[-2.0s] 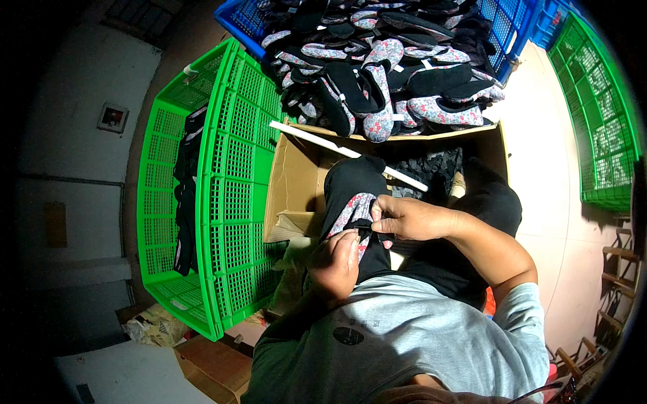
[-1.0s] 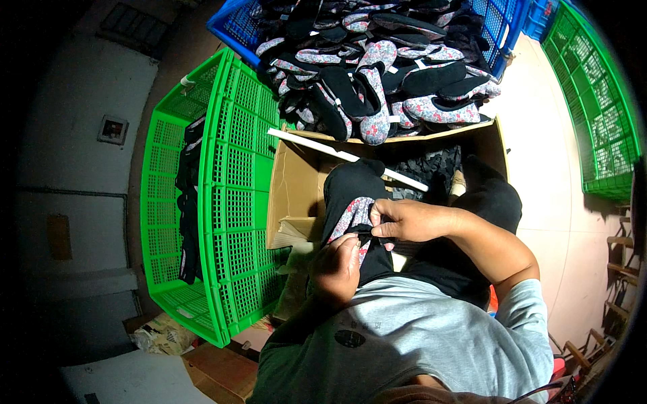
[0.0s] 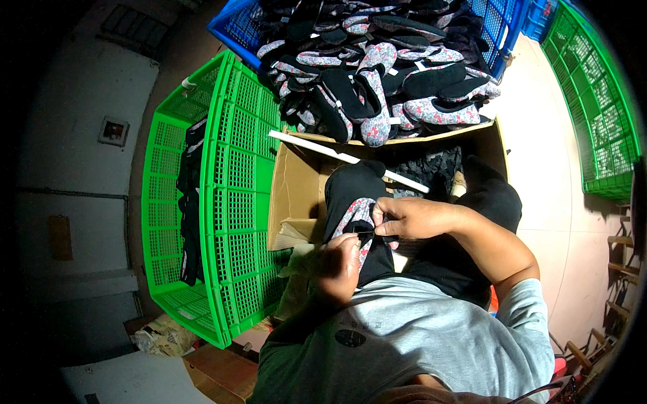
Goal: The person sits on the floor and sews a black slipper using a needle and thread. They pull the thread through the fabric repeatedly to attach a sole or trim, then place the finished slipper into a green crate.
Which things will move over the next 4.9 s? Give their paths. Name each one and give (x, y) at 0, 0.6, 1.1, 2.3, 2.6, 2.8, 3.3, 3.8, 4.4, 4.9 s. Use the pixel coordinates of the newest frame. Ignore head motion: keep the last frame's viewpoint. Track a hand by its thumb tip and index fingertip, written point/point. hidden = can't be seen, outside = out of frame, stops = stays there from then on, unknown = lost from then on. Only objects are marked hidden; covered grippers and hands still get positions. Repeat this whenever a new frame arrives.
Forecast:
floral slipper with black sole: (354, 234) (349, 247) (351, 249) (356, 249) (356, 250) (353, 250) (352, 249) (351, 240) stops
small thread snips: (374, 231) (392, 216) (364, 198) (361, 217) (361, 206) (363, 194) (364, 189) (360, 211) stops
left hand: (357, 247)/(356, 238) (344, 174)/(347, 159) (348, 230)/(339, 224) (350, 225)/(342, 227) (348, 225)/(341, 227) (343, 223)/(340, 216) (343, 223)/(349, 213) (339, 214)/(336, 207) stops
right hand: (376, 231)/(380, 228) (395, 217)/(391, 215) (368, 199)/(367, 200) (366, 221)/(370, 214) (363, 207)/(367, 209) (364, 192)/(367, 202) (367, 192)/(367, 196) (363, 218)/(364, 206) (364, 218)/(370, 206) (365, 215)/(370, 206)

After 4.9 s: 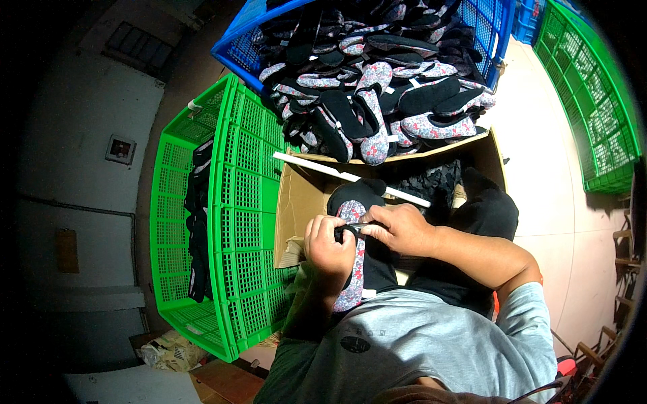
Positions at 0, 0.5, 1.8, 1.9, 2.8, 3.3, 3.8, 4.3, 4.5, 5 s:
small thread snips: (362, 226) (363, 224) (377, 203) (375, 201) (378, 197) (386, 182) (391, 181) (393, 187) (390, 184) (385, 194)
left hand: (343, 229)/(340, 226) (342, 229)/(340, 225) (350, 229)/(337, 207) (354, 230)/(335, 202) (356, 234)/(329, 200) (362, 233)/(331, 198) (355, 234)/(323, 200) (352, 235)/(323, 197) stops
right hand: (365, 231)/(369, 222) (366, 230)/(369, 223) (365, 220)/(371, 194) (362, 227)/(369, 186) (371, 221)/(353, 203) (387, 193)/(369, 171) (379, 201)/(370, 179) (396, 194)/(377, 173) (390, 211)/(366, 183) (387, 211)/(360, 183)

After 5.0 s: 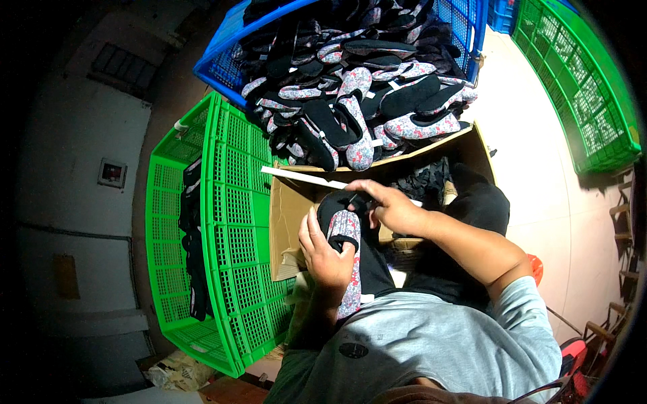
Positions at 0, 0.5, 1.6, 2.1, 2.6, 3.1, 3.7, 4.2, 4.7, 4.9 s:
small thread snips: (372, 198) (372, 195) (366, 199) (352, 220) (366, 213) (358, 221) (356, 226) (358, 220) (365, 209) (363, 208)
left hand: (340, 243)/(310, 208) (344, 241)/(311, 208) (343, 242)/(312, 207) (342, 243)/(312, 207) (342, 246)/(317, 204) (356, 233)/(329, 190) (355, 248)/(334, 204) (334, 250)/(322, 207) (346, 232)/(333, 202) (347, 225)/(337, 200)
right hand: (375, 215)/(347, 190) (378, 212)/(348, 187) (376, 214)/(343, 190) (373, 226)/(336, 212) (353, 228)/(350, 206) (349, 242)/(344, 209) (358, 242)/(345, 210) (364, 229)/(351, 202) (371, 215)/(365, 200) (371, 211)/(363, 199)

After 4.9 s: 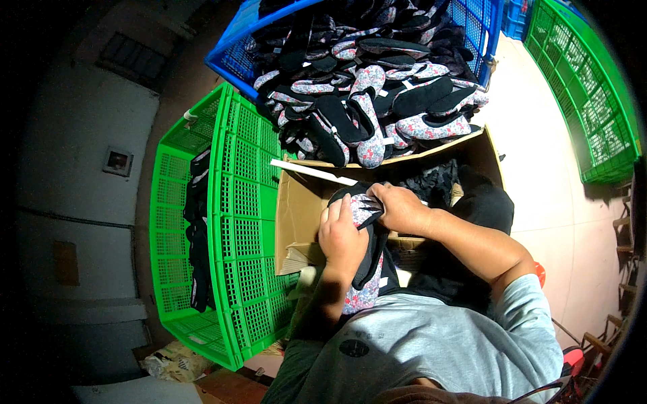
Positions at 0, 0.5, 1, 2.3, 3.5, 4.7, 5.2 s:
floral slipper with black sole: (366, 252) (365, 267) (356, 281) (338, 260) (362, 261) stops
small thread snips: (373, 205) (371, 231) (368, 250) (372, 212) (375, 223) stops
left hand: (356, 221)/(348, 196) (347, 250)/(352, 225) (352, 277)/(350, 267) (327, 253)/(325, 229) (339, 243)/(329, 237) (327, 253)/(321, 248) (329, 251)/(323, 246)
right hand: (381, 209)/(373, 196) (380, 238)/(373, 227) (372, 266)/(367, 263) (360, 223)/(362, 224) (372, 238)/(376, 225) (378, 233)/(381, 221) (378, 233)/(380, 220)

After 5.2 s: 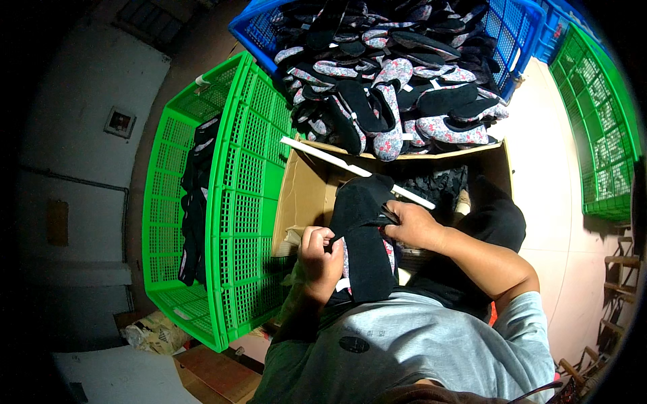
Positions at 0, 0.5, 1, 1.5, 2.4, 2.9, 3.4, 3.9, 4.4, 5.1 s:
small thread snips: (389, 215) (389, 216) (397, 185) (380, 197) (376, 204) (377, 203) (375, 209) (375, 210) (378, 204) (379, 203)
left hand: (335, 241)/(330, 235) (356, 228)/(357, 215) (355, 223)/(357, 218) (359, 223)/(359, 220) (361, 226)/(367, 222) stops
right hand: (387, 229)/(391, 216) (383, 234)/(389, 219) (389, 193)/(386, 184) (379, 207)/(382, 189) (378, 216)/(379, 197) (379, 216)/(380, 195) (381, 222)/(378, 201) (380, 224)/(378, 202) (381, 216)/(381, 196) (380, 214)/(380, 195)

